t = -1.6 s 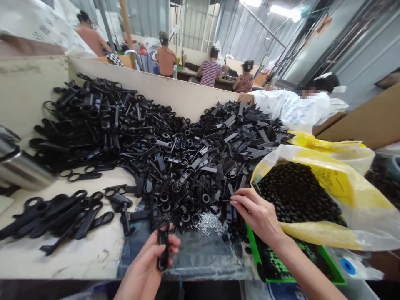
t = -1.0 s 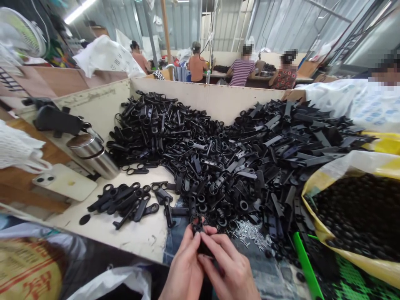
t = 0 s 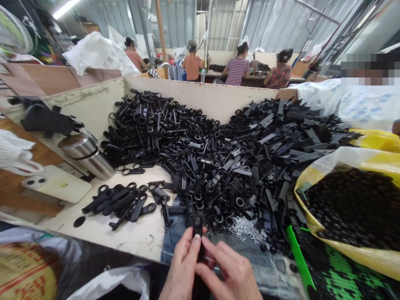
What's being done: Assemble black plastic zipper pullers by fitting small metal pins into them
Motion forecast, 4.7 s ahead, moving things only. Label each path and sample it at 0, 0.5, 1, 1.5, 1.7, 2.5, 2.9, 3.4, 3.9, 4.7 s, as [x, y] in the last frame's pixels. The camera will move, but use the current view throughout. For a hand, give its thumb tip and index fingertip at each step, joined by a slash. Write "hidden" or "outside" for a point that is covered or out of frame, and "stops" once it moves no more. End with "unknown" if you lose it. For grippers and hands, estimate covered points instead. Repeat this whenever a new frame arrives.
black plastic zipper puller: [198, 233] [207, 252] [144, 216] [136, 205] [138, 209] stops
black plastic zipper puller: [166, 212] [166, 212] [166, 212] [168, 206] [176, 239] [189, 261] [194, 270] [197, 265] [201, 271] [196, 269]
thin metal pick tool: hidden hidden hidden [168, 217] [179, 265] [233, 235] hidden hidden hidden hidden
left hand: [197, 232]/[196, 226] [204, 268]/[202, 240] [146, 219]/[150, 214] [138, 208]/[134, 202] [180, 232]/[174, 223] [194, 238]/[203, 237] [199, 250]/[204, 244] [207, 266]/[208, 252] [206, 270]/[213, 269] [200, 267]/[206, 263]
right hand: [202, 258]/[199, 239] [196, 257]/[192, 247] [200, 236]/[197, 222] [173, 221]/[175, 225] [181, 260]/[182, 257] [227, 231]/[223, 231] [208, 257]/[203, 242] [211, 263]/[202, 250] [213, 278]/[202, 263] [200, 260]/[198, 271]

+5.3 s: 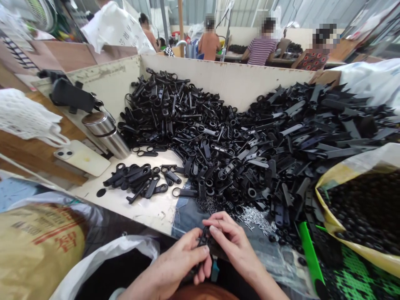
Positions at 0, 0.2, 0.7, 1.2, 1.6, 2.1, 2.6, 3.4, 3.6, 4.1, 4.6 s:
black plastic zipper puller: [202, 244] [201, 247] [199, 238] [203, 208] [208, 217] [204, 217] [197, 224] [190, 222] [192, 223] [201, 223] [182, 239]
thin metal pick tool: [217, 223] [217, 224] [223, 227] [232, 229] [227, 222] [227, 224] [228, 226] [222, 224] [220, 230] [233, 215] hidden
left hand: [215, 246]/[210, 235] [214, 246]/[206, 234] [207, 242]/[204, 235] [202, 209]/[205, 204] [203, 215]/[207, 215] [201, 219]/[203, 224] [207, 222]/[205, 228] [206, 217]/[201, 228] [206, 217]/[199, 229] [216, 220]/[204, 224] [194, 218]/[193, 225]
right hand: [211, 226]/[202, 225] [210, 229]/[200, 226] [217, 233]/[210, 225] [224, 221]/[220, 227] [224, 220]/[219, 225] [226, 221]/[223, 229] [214, 220]/[212, 227] [206, 222]/[206, 229] [208, 222]/[205, 227] [216, 217]/[213, 218] [229, 225]/[225, 227]

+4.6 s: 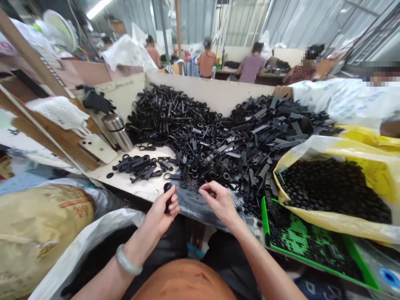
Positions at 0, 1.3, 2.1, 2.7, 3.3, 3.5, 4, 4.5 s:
black plastic zipper puller: [168, 197] [173, 207] [183, 199] [189, 202] [189, 207] [188, 207] [184, 206] [184, 206]
left hand: [178, 185]/[177, 190] [184, 200]/[182, 208] [195, 194]/[191, 203] [197, 205]/[199, 200] [193, 212]/[195, 207] [192, 208]/[193, 210] [188, 202]/[188, 213] [188, 201]/[189, 214]
right hand: [202, 190]/[200, 194] [189, 198]/[190, 201] [195, 200]/[194, 202] [202, 199]/[201, 200] [193, 203]/[192, 206] [195, 205]/[188, 205] [197, 210]/[188, 196] [195, 210]/[187, 205]

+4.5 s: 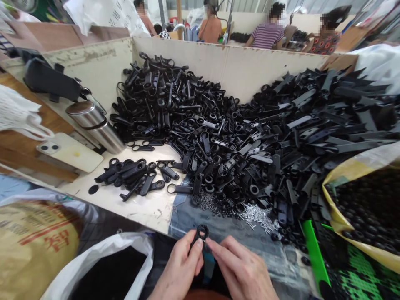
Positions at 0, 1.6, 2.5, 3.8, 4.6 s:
black plastic zipper puller: [199, 239] hidden [199, 224] [204, 232] [186, 235]
flat black plastic cover piece: hidden hidden [228, 233] [202, 238] [181, 240]
right hand: [219, 253]/[205, 241] [267, 208]/[267, 199] [242, 239]/[236, 235] [204, 236]/[203, 225] [181, 228]/[188, 236]

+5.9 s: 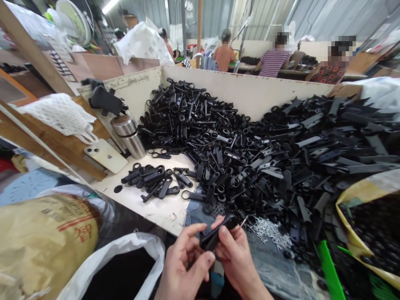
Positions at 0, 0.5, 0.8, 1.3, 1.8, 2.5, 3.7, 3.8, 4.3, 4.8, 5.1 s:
black plastic zipper puller: [217, 233] [215, 239] [213, 237] [209, 235] [174, 198] [170, 191] stops
black plastic zipper puller: [194, 196] [194, 196] [194, 196] [194, 196] [193, 193] [212, 219] [215, 249] [214, 251] [214, 260] [212, 268] [210, 254]
flat black plastic cover piece: [212, 238] [212, 245] [209, 241] [206, 238] [172, 200] [170, 194] stops
thin metal pick tool: [242, 223] [235, 226] [227, 229] hidden hidden hidden hidden hidden hidden hidden hidden
left hand: [211, 251]/[210, 233] [207, 255]/[214, 246] [205, 250]/[212, 247] [205, 251]/[209, 244] [167, 204]/[167, 199] [199, 220]/[197, 211] [215, 241]/[218, 237] [215, 244]/[219, 239] [215, 249]/[220, 248] [226, 269]/[231, 273] [216, 255]/[223, 250]
right hand: [221, 227]/[212, 229] [218, 229]/[211, 233] [211, 236]/[207, 231] [203, 240]/[201, 237] [196, 198]/[193, 195] [220, 218]/[216, 221] [227, 252]/[221, 234] [227, 253]/[219, 238] [231, 259]/[216, 243] [229, 277]/[214, 255] [235, 252]/[225, 238]

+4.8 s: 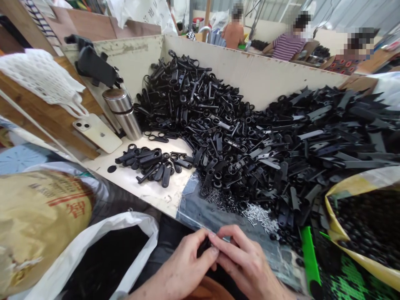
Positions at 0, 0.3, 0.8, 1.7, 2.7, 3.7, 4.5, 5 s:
black plastic zipper puller: [204, 247] [204, 234] [207, 225] [191, 219] [199, 207] [201, 216] [202, 216] [205, 217]
thin metal pick tool: hidden hidden [235, 224] [240, 226] [232, 213] hidden hidden [241, 231]
left hand: [217, 248]/[222, 251] [209, 235]/[216, 231] [205, 232]/[215, 216] [204, 223]/[200, 221] [213, 205]/[207, 214] [217, 213]/[210, 225] [218, 214]/[210, 225] [221, 217]/[214, 225]
right hand: [220, 254]/[207, 235] [228, 233]/[218, 220] [214, 223]/[208, 211] [225, 220]/[218, 219] [229, 207]/[224, 212] [225, 222]/[216, 225] [224, 223]/[216, 225] [222, 222]/[218, 227]

